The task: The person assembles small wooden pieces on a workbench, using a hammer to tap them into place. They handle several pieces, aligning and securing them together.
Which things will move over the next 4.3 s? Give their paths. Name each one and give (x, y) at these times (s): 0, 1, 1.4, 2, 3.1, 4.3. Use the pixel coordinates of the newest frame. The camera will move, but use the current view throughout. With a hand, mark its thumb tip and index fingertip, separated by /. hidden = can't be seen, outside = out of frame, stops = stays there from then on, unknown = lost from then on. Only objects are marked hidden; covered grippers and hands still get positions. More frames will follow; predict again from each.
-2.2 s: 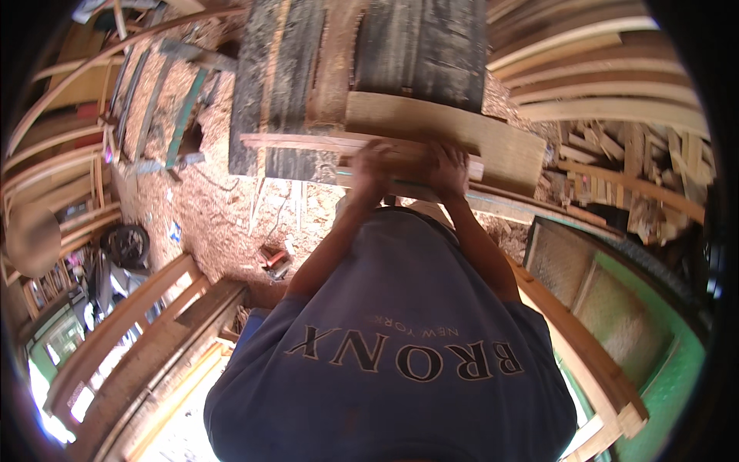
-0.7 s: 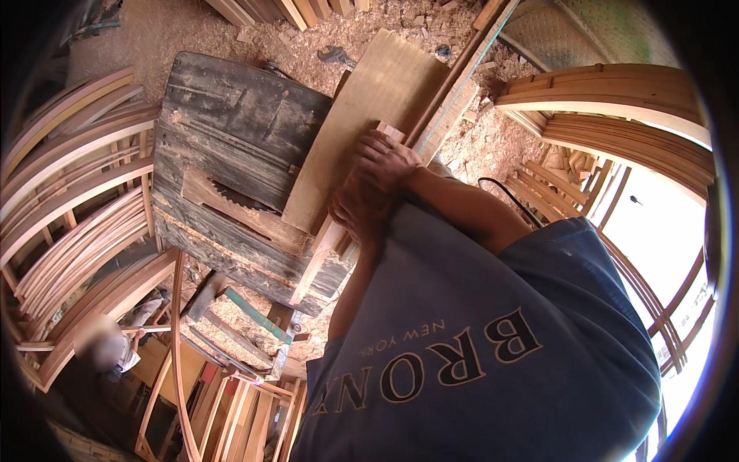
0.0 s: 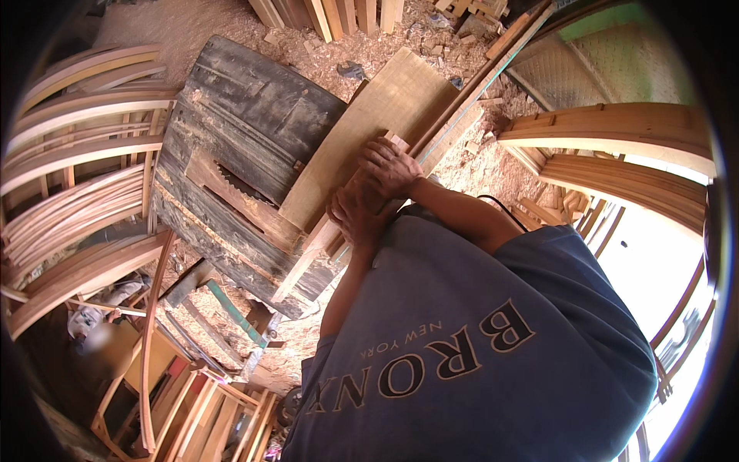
small wooden block: hidden hidden hidden hidden (346, 208) (413, 319)
left hand: (399, 205)/(356, 181) (404, 233)/(392, 226) (424, 267)/(426, 266) (527, 279)/(528, 277) (464, 256)/(459, 261) (382, 339)/(377, 325)
right hand: (367, 180)/(363, 161) (370, 162)/(355, 150) (397, 253)/(393, 253) (430, 256)/(428, 253) (350, 213)/(350, 204) (423, 329)/(410, 321)

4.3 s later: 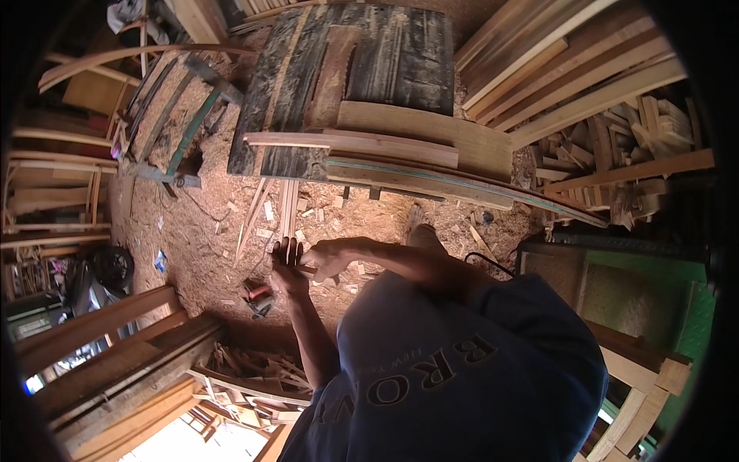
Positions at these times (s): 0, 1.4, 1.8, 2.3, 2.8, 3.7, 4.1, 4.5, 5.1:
small wooden block: (309, 269) (462, 148) stops
left hand: (268, 254)/(276, 243) (302, 159)/(300, 167) (305, 157)/(305, 161) (310, 151)/(311, 160) (307, 149)/(311, 157) (306, 151)/(309, 157) (308, 150)/(310, 152) (310, 149)/(312, 150) (360, 142)/(353, 132)
right hand: (312, 279)/(307, 266) (460, 165)/(462, 169) (460, 169)/(462, 170) (460, 171)/(461, 172) (460, 173)/(462, 172) (457, 153)/(458, 143) stops

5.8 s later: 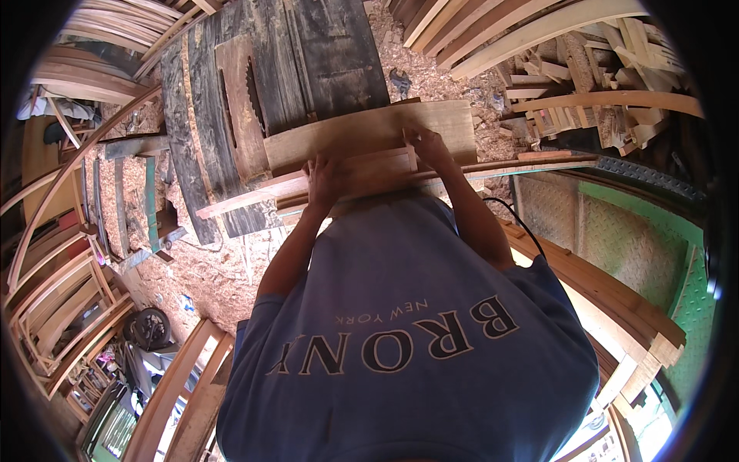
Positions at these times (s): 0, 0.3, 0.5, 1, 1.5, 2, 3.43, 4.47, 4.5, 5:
left hand: (345, 169)/(340, 160) (351, 170)/(346, 157) (352, 168)/(348, 157) (339, 157)/(336, 150) (461, 347)/(497, 330) outside (235, 335)/(239, 334) (191, 363)/(191, 361) (186, 363)/(186, 361) (182, 332)/(183, 330)
right hand: (409, 138)/(407, 124) (407, 136)/(407, 124) (403, 137)/(404, 125) (419, 129)/(418, 118) (460, 124)/(459, 117) (353, 234)/(348, 229) (210, 285)/(212, 281) (168, 317)/(170, 313) (168, 318)/(171, 314) (148, 297)/(150, 295)

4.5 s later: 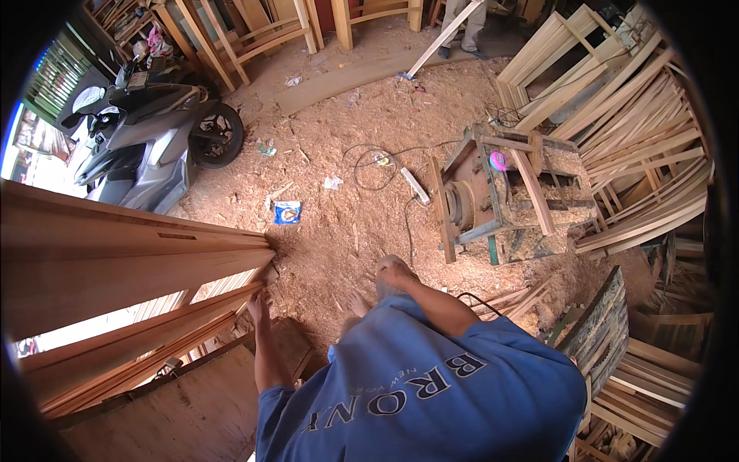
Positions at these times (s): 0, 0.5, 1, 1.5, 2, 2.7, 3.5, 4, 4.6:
left hand: (264, 292)/(265, 288) (317, 269)/(316, 268) (325, 149)/(323, 151) (350, 67)/(350, 69) (426, 68)/(421, 68) (453, 48)/(449, 50) (479, 32)/(478, 34) (478, 22)/(478, 25) (509, 19)/(510, 22)
right hand: (380, 272)/(381, 271) (375, 202)/(376, 205) (409, 157)/(411, 160) (427, 112)/(426, 117) (466, 101)/(464, 104) (502, 77)/(502, 81) (521, 56)/(519, 58) (517, 44)/(516, 45) (526, 45)/(527, 47)

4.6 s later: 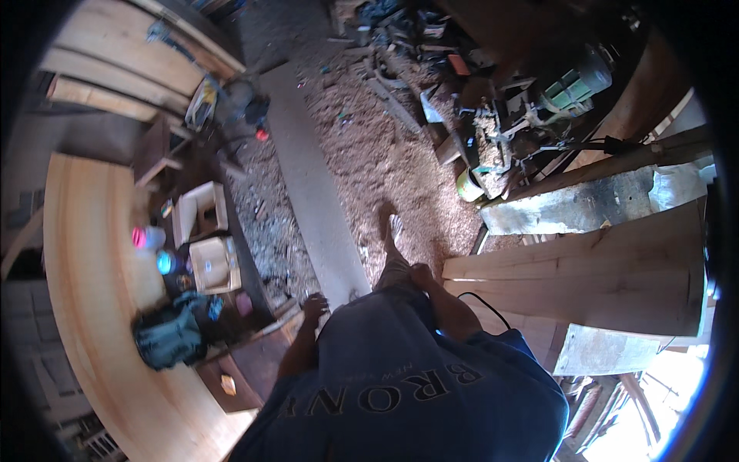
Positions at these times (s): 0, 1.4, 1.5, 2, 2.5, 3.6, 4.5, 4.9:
black plastic bag: hidden (375, 21) (375, 21) (375, 21) (375, 21) (375, 21) (375, 21) (384, 9)
narrow hand saw: hidden (390, 32) (390, 32) (390, 32) (390, 32) (390, 32) (390, 32) (402, 20)
left hand: (321, 297)/(325, 289) (289, 72)/(291, 76) (291, 71)/(294, 76) (316, 39)/(317, 43) (345, 26)/(345, 30) (328, 53)/(324, 56) (366, 28)/(360, 26) (375, 7)/(374, 12)
right hand: (405, 270)/(408, 266) (378, 79)/(380, 86) (377, 77)/(380, 84) (402, 57)/(402, 62) (374, 56)/(373, 60) (333, 76)/(340, 93) (376, 27)/(390, 31) (394, 31)/(401, 31)

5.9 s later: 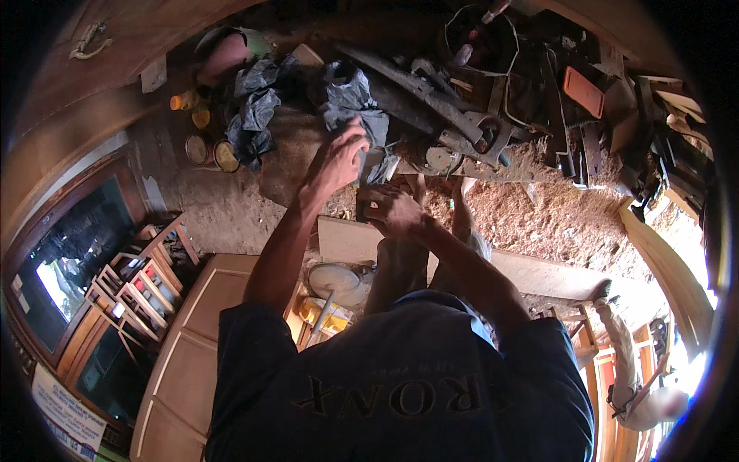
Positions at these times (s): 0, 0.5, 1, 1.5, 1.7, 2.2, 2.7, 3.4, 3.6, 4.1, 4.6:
black plastic bag: (356, 115) (360, 128) (356, 142) (367, 140) (368, 143) (365, 145) (363, 138) (364, 138) (365, 140) (359, 136) (362, 144)
wide-bladed hand saw: (410, 112) (410, 112) (410, 112) (410, 112) (410, 112) (394, 98) (404, 92) stops
left hand: (361, 152)/(360, 146) (349, 137)/(368, 119) (323, 121)/(319, 109) (358, 148)/(361, 132) (362, 143)/(362, 130) (355, 124)/(348, 126) (348, 117)/(348, 98) (347, 106)/(344, 106) (347, 104)/(344, 103) (321, 114)/(317, 119) (316, 157)/(317, 151)
right hand: (374, 219)/(364, 213) (382, 154)/(382, 150) (348, 114)/(345, 107) (385, 158)/(383, 150) (378, 137)/(375, 133) (383, 131)/(383, 108) (385, 129)/(390, 101) (385, 128)/(390, 109) (387, 132)/(388, 114) (380, 129)/(379, 120) (364, 110)/(368, 111)

